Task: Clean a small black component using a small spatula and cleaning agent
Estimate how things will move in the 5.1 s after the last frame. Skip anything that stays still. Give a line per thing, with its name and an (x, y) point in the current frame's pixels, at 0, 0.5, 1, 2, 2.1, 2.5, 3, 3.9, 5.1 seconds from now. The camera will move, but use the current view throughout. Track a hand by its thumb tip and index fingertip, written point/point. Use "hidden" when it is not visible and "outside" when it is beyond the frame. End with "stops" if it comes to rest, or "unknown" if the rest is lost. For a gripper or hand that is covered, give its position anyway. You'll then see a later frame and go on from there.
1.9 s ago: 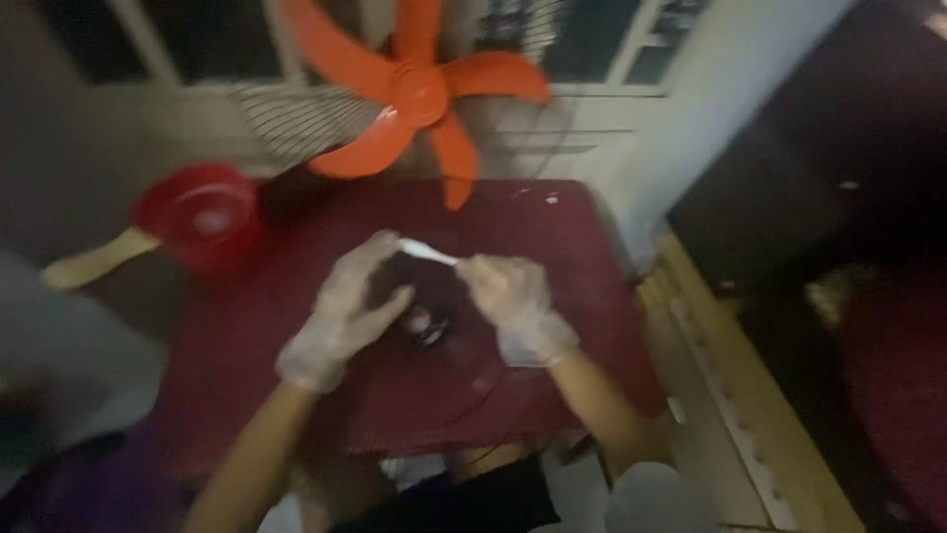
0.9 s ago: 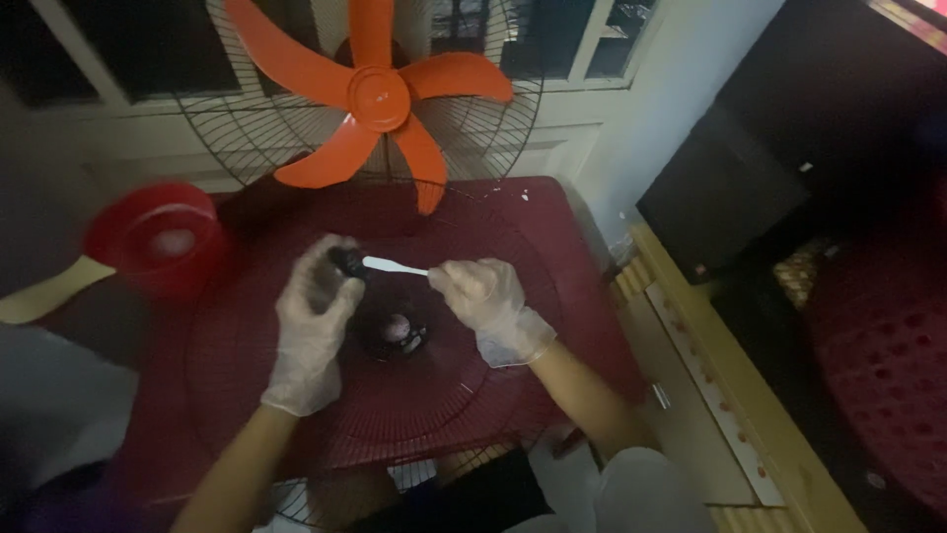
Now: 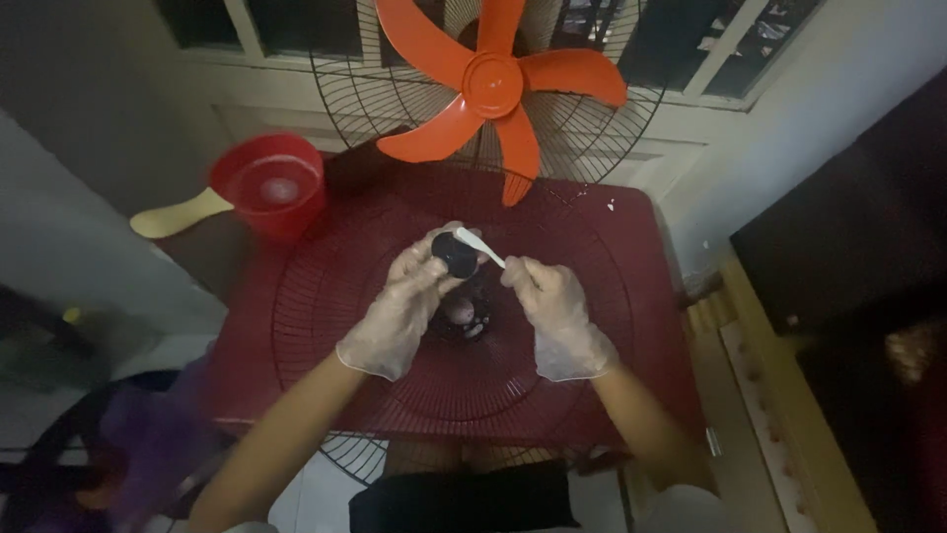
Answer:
white toothbrush: (484, 249) (488, 248) (483, 248) (475, 262) (476, 266) (478, 273) (500, 250) (482, 256) (469, 259)
left hand: (449, 263)/(461, 230) (456, 284)/(471, 236) (451, 273)/(462, 226) (440, 255)/(457, 226) (437, 255)/(459, 227) (444, 259)/(462, 228) (452, 270)/(461, 228) (459, 269)/(462, 227) (465, 274)/(461, 228)
right hand: (509, 261)/(511, 283) (516, 261)/(507, 286) (513, 266)/(504, 293) (500, 268)/(519, 291) (503, 271)/(519, 290) (499, 276)/(515, 280) (525, 267)/(531, 278) (515, 267)/(521, 279) (500, 270)/(515, 287)

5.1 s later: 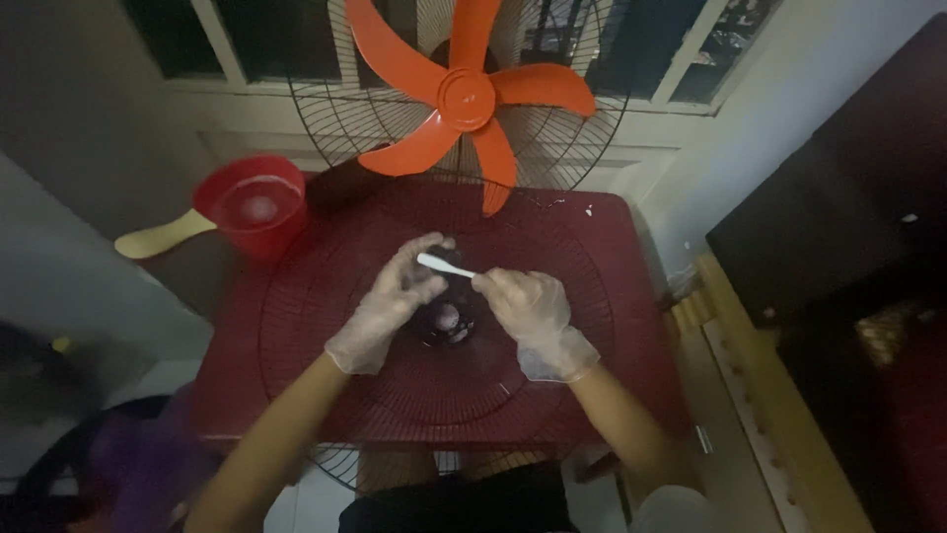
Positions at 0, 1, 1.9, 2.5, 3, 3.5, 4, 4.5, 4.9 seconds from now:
white toothbrush: (450, 268) (459, 255) (452, 261) (453, 263) (462, 252) (455, 265) (458, 261) (466, 257) (466, 258)
small black round fan knob: (436, 264) (458, 275) (455, 278) (408, 245) (418, 256) (410, 250) (417, 254) (425, 250) (414, 250)
left hand: (445, 282)/(440, 238) (456, 303)/(456, 261) (461, 303)/(449, 252) (430, 265)/(400, 221) (435, 274)/(412, 221) (426, 265)/(398, 219) (435, 271)/(409, 222) (432, 275)/(410, 225) (405, 253)/(420, 227)

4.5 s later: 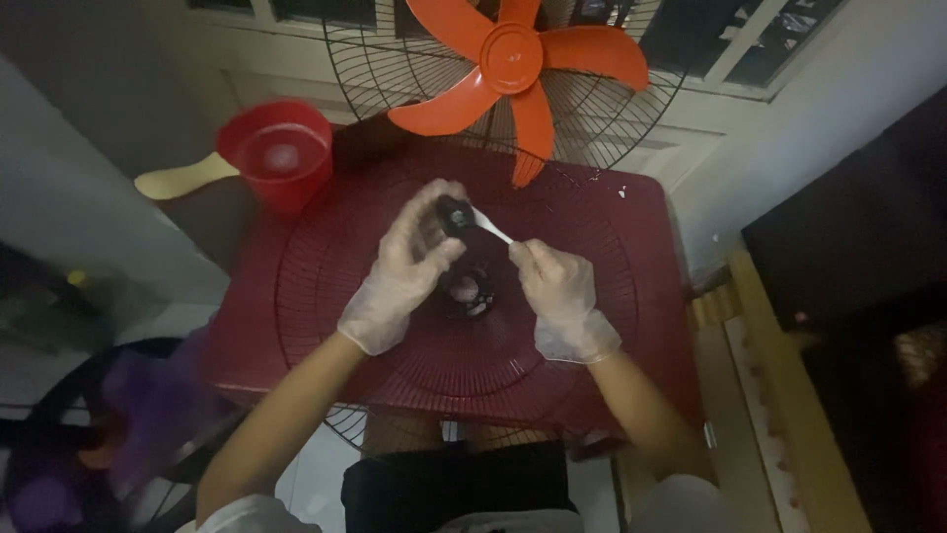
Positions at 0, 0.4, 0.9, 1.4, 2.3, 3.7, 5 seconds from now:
small black round fan knob: (454, 216) (446, 215) (456, 218) (456, 226) (478, 265) (460, 285) (473, 298)
left hand: (460, 243)/(440, 188) (437, 217)/(453, 191) (461, 239)/(449, 196) (464, 249)/(449, 202) (480, 279)/(486, 243) (467, 304)/(467, 280) (480, 286)/(493, 288)
right hand: (515, 244)/(527, 267) (517, 248)/(528, 268) (509, 251)/(524, 270) (507, 249)/(526, 271) (528, 234)/(551, 256) (517, 246)/(540, 271) (513, 245)/(542, 272)

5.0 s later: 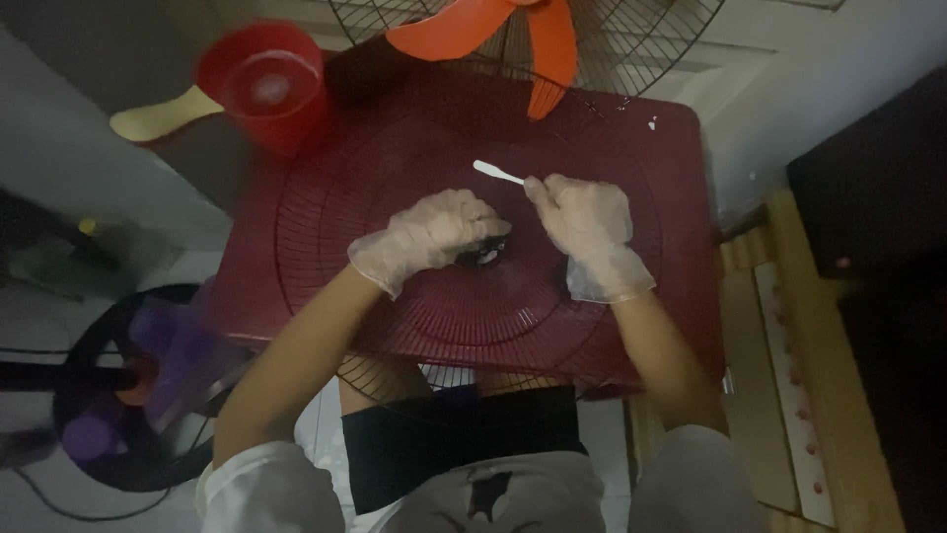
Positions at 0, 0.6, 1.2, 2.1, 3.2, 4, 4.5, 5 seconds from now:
white toothbrush: (503, 175) (502, 175) (500, 178) (540, 141) (521, 169) stops
small black round fan knob: (482, 241) (470, 232) (473, 239) (469, 231) stops
left hand: (490, 229)/(505, 230) (482, 239)/(478, 221) (475, 240)/(478, 237) (532, 322)/(560, 290) (481, 261)/(483, 213) (483, 245)/(493, 193) (476, 234)/(486, 193) (479, 246)/(485, 210)
right hand: (527, 183)/(558, 212) (527, 185)/(557, 212) (525, 186)/(553, 208) (565, 157)/(584, 185) (542, 179)/(570, 203) stops

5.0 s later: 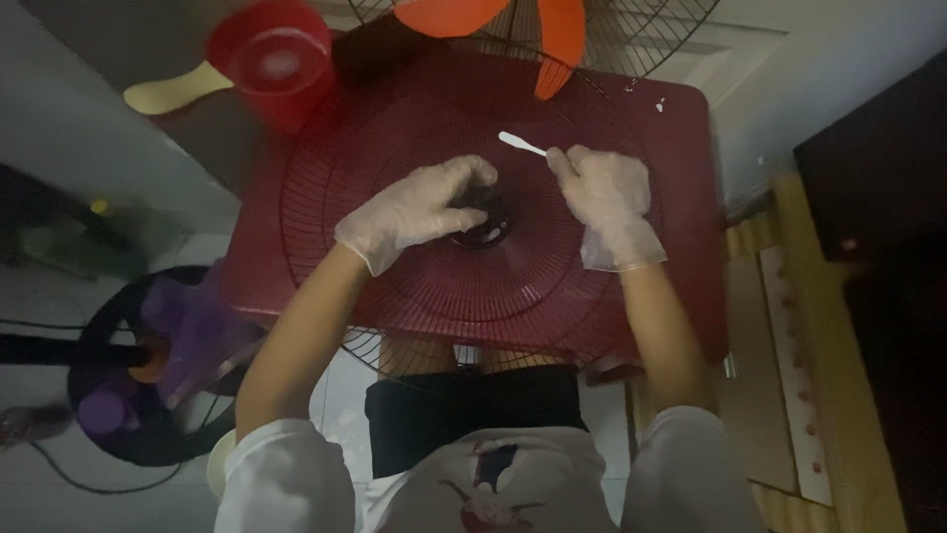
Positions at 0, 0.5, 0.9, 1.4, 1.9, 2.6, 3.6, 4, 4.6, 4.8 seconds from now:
white toothbrush: (527, 145) (528, 148) (525, 149) (565, 153) (551, 155) (524, 165) (543, 159) (545, 152) stops
small black round fan knob: (478, 200) (484, 202) (486, 205) (514, 204) (516, 210) (495, 226) (507, 221) stops
black wire fan grille with center cap: (478, 221) (478, 221) (478, 221) (507, 220) (506, 222) (485, 233) (499, 221) stops
left hand: (487, 215)/(494, 180) (490, 217)/(493, 176) (489, 213)/(497, 180) (519, 208)/(530, 175) (516, 219)/(517, 178) (493, 235)/(491, 207) (505, 217)/(504, 210) (503, 205)/(509, 198) (498, 250)/(515, 210) (500, 246)/(517, 201)
right hand: (552, 151)/(575, 180) (552, 151)/(574, 181) (551, 155)/(574, 183) (585, 163)/(608, 188) (570, 162)/(589, 194) (545, 177)/(563, 203) (560, 169)/(577, 198) (565, 163)/(578, 195) stops

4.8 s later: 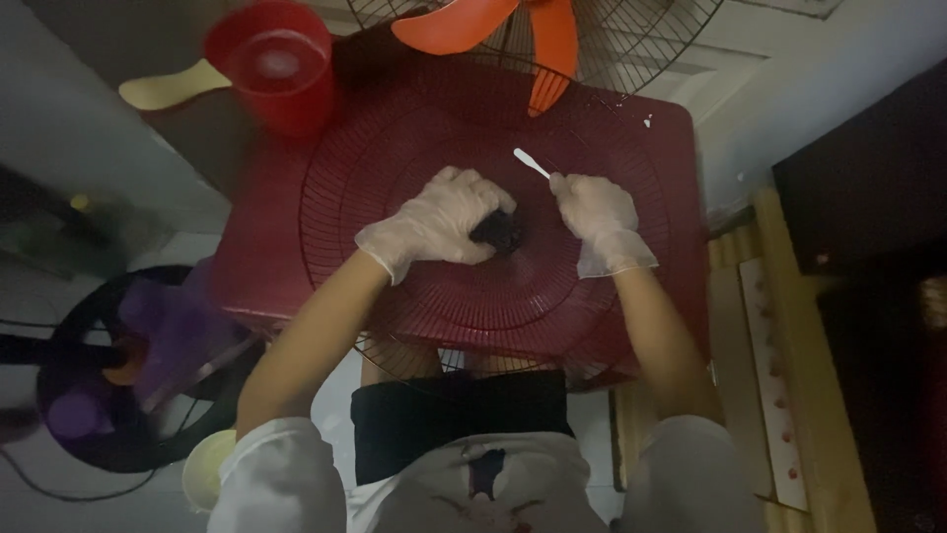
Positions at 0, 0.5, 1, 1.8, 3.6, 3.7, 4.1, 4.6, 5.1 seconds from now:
white toothbrush: (536, 164) (533, 165) (541, 165) (540, 166) hidden (755, 271) (583, 200) (529, 190) (517, 186)
small black round fan knob: (496, 228) (496, 218) (493, 216) (493, 203) (720, 309) (674, 288) (524, 240) (472, 233) (464, 225)
left hand: (491, 257)/(508, 212) (499, 246)/(514, 184) (492, 243)/(496, 195) (498, 205)/(505, 175) (693, 338)/(744, 280) (652, 322)/(691, 262) (526, 269)/(545, 223) (467, 266)/(487, 213) (457, 259)/(469, 199)
right hand: (553, 175)/(564, 210) (552, 173)/(563, 212) (564, 170)/(582, 205) (562, 168)/(580, 200) unknown

